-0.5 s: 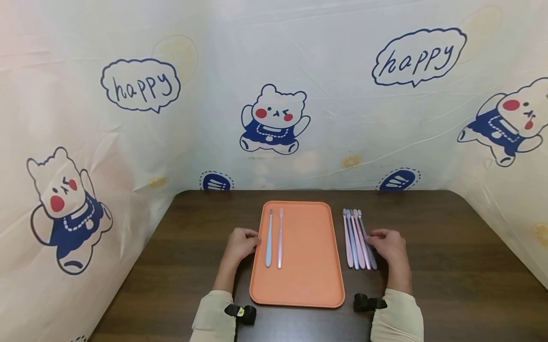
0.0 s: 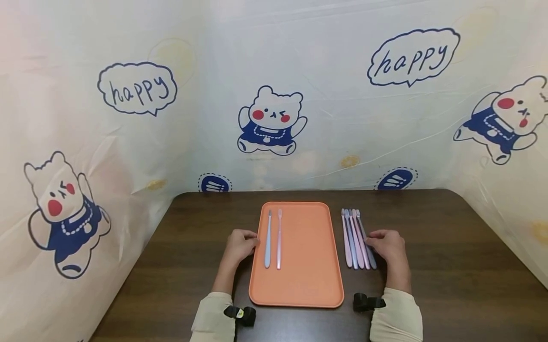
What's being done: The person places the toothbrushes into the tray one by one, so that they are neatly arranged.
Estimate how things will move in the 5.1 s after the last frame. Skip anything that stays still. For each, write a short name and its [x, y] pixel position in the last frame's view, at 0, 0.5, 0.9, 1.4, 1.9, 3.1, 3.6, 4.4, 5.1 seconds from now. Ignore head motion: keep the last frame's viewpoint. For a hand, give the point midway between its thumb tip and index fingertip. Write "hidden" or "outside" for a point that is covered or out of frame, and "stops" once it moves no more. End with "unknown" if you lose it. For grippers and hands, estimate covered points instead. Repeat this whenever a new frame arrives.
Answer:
right hand: [362, 239] [362, 240] [362, 240] [361, 242] [360, 243] [365, 237] [365, 235] [360, 234] [354, 231]

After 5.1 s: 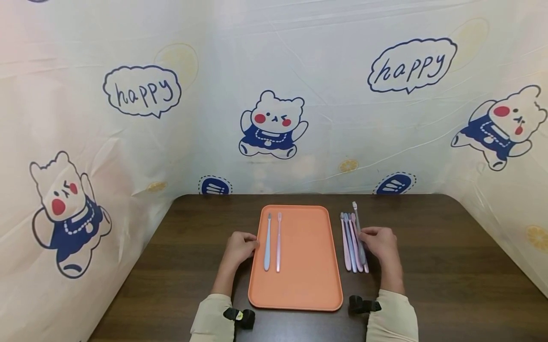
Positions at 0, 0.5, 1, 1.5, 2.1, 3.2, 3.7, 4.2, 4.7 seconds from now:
gray toothbrush: [360, 235] [352, 233] [346, 233] [341, 233] [335, 232] [326, 231] [318, 232] [314, 234] [311, 236]
right hand: [353, 234] [345, 233] [340, 233] [333, 233] [328, 233] [319, 232] [313, 233] [309, 234] [304, 236]

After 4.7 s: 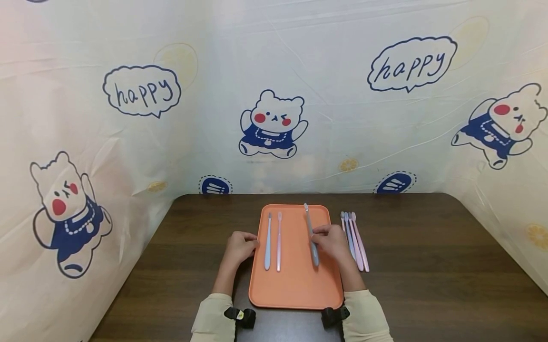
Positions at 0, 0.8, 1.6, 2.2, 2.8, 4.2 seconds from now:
gray toothbrush: [311, 236] [303, 239] [296, 244] [292, 244] stops
right hand: [305, 235] [296, 238] [288, 242] [284, 242] stops

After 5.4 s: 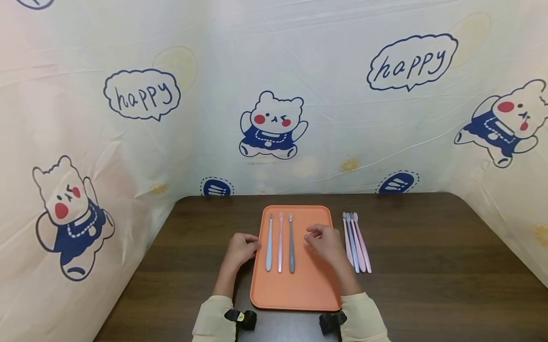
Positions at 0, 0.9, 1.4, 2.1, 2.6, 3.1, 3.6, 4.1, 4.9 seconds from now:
right hand: [298, 234] [324, 231] [332, 231] [345, 232] [355, 236] [359, 242] [357, 244] stops

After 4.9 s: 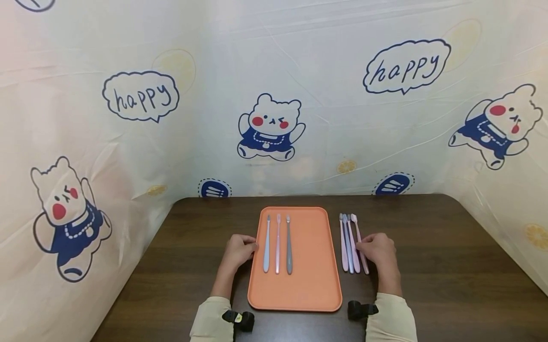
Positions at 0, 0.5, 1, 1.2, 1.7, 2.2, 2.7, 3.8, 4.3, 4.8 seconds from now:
pink toothbrush: [360, 244] [360, 241] [357, 237] [355, 236] [350, 235] [342, 233] [333, 234] [321, 236] [318, 237] [316, 237]
right hand: [353, 247] [354, 243] [351, 239] [349, 239] [343, 238] [335, 237] [326, 238] [315, 238] [312, 239] [310, 240]

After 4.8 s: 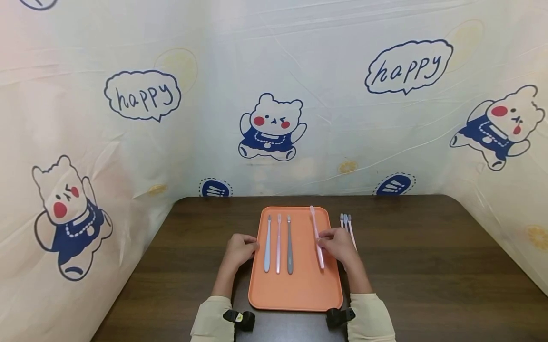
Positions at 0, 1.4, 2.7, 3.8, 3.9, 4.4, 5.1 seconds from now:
pink toothbrush: [317, 237] [308, 243] [301, 245] stops
right hand: [311, 240] [301, 244] [293, 248] [297, 245] [298, 245] [300, 243] [306, 240]

